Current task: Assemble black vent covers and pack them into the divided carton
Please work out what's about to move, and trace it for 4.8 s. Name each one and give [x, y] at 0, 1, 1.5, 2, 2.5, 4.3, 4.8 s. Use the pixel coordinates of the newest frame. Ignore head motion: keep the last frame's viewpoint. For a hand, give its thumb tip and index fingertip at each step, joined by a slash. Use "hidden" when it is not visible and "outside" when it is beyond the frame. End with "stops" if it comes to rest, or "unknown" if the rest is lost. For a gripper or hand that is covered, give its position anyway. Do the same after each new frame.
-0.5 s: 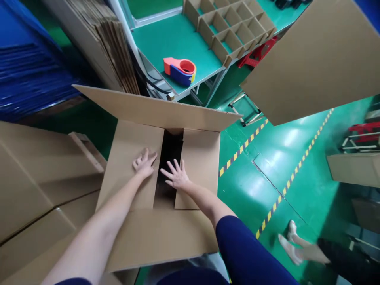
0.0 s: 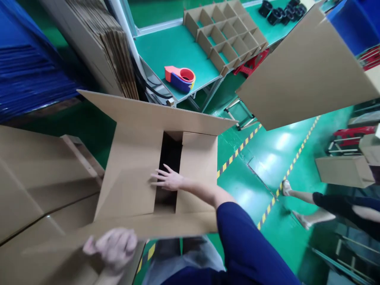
brown cardboard carton: [159, 174] [174, 170] [180, 172] [187, 176] [176, 183] [181, 170] [179, 169]
orange and blue tape dispenser: [180, 78] [180, 78] [180, 78] [162, 133] [153, 181] hidden [234, 165]
left hand: [136, 226]/[139, 232] [186, 167]/[182, 156] [185, 165]/[182, 156] [187, 168]/[183, 159] [170, 188]/[173, 182] [139, 168]/[146, 174] [140, 164]/[136, 167]
right hand: [161, 182]/[151, 180] [190, 207]/[185, 195] [187, 122]/[185, 113] [160, 142]/[164, 138] [150, 188]/[161, 180] unknown

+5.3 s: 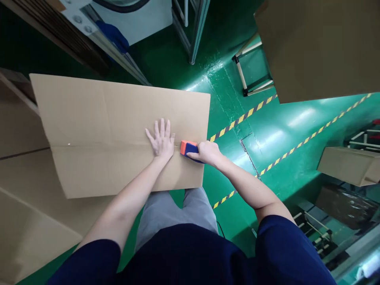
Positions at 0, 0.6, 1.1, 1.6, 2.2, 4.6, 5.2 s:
brown cardboard carton: [128, 139] [149, 134] [156, 139] [172, 137] [139, 136] [181, 151] hidden
orange and blue tape dispenser: [191, 150] [231, 144] [239, 149] [240, 156] [222, 142] [218, 216] [158, 235]
left hand: [173, 133]/[167, 120] [184, 138]/[183, 125] [218, 152]/[214, 152] [241, 142]/[231, 144] [223, 123]/[217, 128] [208, 182]/[209, 165] unknown
right hand: [186, 154]/[197, 153] [229, 149]/[234, 147] [232, 152]/[233, 153] [232, 162]/[229, 161] [215, 147]/[213, 148] [211, 217]/[209, 215] [156, 237]/[157, 231]

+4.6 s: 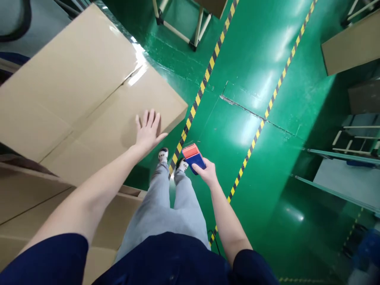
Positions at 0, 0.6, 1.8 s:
brown cardboard carton: [89, 103] hidden [102, 112]
orange and blue tape dispenser: [194, 158] [137, 199] [138, 205]
right hand: [192, 165]/[194, 168] [131, 207]/[139, 205] [134, 212]/[144, 210]

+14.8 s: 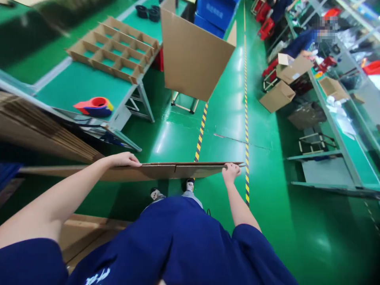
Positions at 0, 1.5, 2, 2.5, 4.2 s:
brown cardboard carton: [154, 172] [171, 151] [169, 156] [165, 142] [157, 160]
orange and blue tape dispenser: [95, 107] [95, 107] [95, 107] [95, 107] [140, 160]
left hand: [141, 167]/[139, 168] [151, 154]/[135, 147] [164, 163]/[165, 158] [170, 160]/[171, 159] [159, 161]/[163, 158]
right hand: [227, 168]/[225, 167] [196, 142]/[194, 130] [172, 163]/[165, 158] [168, 124]/[163, 118] [139, 162]/[146, 158]

